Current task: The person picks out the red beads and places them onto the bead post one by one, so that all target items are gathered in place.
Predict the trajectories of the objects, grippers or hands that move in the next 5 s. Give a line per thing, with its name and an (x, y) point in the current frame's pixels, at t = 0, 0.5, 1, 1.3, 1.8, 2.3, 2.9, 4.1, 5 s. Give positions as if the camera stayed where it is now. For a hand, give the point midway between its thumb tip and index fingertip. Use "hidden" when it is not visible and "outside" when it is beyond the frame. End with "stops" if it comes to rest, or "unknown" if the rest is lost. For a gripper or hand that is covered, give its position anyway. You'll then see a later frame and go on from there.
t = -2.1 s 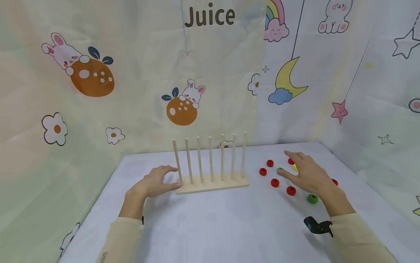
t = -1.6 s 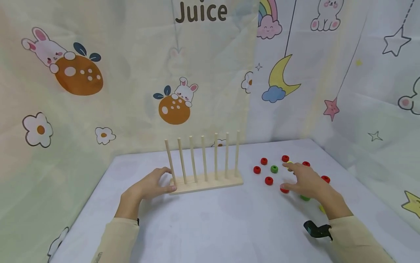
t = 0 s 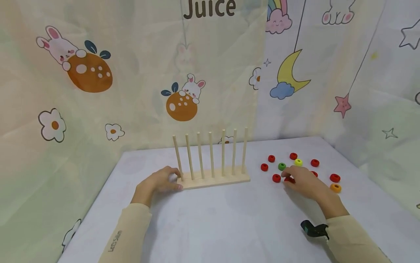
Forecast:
red bead: (289, 180) (277, 174) (261, 172) (250, 167) (227, 166) (209, 160) (194, 152) (174, 136) (178, 177)
right hand: (285, 183) (272, 180) (260, 176) (249, 172) (225, 170) (210, 164) (194, 155) (176, 139) (170, 136)

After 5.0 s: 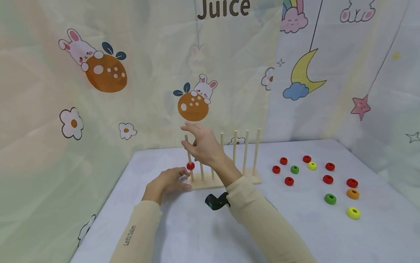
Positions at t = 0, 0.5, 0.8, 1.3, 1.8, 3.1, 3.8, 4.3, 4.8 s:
red bead: (289, 181) (289, 181) (289, 181) (289, 181) (289, 181) (289, 181) (289, 181) (289, 180) (285, 172)
right hand: (182, 135) (190, 145) (204, 150) (224, 157) (241, 162) (278, 173) (285, 179) (284, 182) (280, 173)

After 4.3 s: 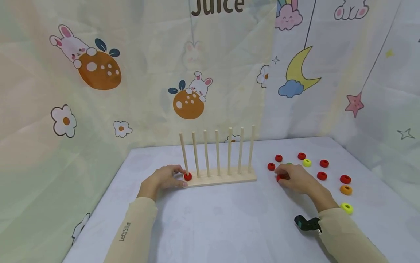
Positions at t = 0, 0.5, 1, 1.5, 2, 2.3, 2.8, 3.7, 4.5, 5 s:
red bead: (282, 177) (279, 169) (273, 165) (264, 160) (250, 155) (240, 153) (224, 151) (201, 145) (186, 136) (181, 131)
right hand: (278, 179) (275, 171) (271, 168) (263, 163) (249, 157) (239, 156) (223, 154) (200, 147) (186, 137) (180, 133)

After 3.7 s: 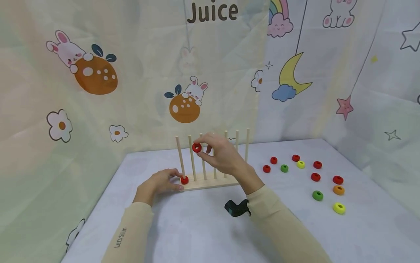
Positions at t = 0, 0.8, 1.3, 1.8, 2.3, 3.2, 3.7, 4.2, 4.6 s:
red bead: (197, 148) (183, 139) (178, 134) (184, 176) stops
right hand: (197, 150) (183, 140) (177, 136) (178, 139) (198, 155) (236, 167) (259, 169) (272, 167) (271, 168)

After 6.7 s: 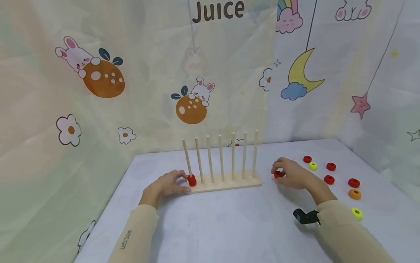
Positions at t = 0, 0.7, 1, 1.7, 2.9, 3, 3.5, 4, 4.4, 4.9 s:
red bead: (279, 175) (268, 172) (260, 175) (245, 169) (221, 160) (219, 159) (210, 153) (201, 147) (188, 138) (182, 136)
right hand: (276, 178) (265, 177) (261, 179) (243, 173) (219, 164) (218, 164) (208, 156) (201, 150) (187, 140) (179, 137)

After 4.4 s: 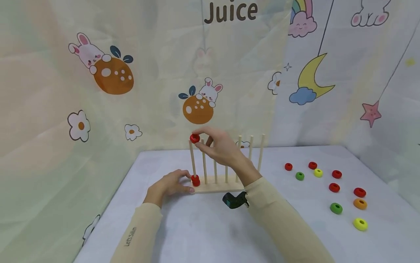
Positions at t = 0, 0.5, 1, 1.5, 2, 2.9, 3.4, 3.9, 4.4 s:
red bead: (195, 138) (189, 136) (189, 138) (195, 174) stops
right hand: (195, 141) (186, 138) (188, 139) (191, 140) (207, 153) (242, 160) (263, 157) (285, 157) (300, 163)

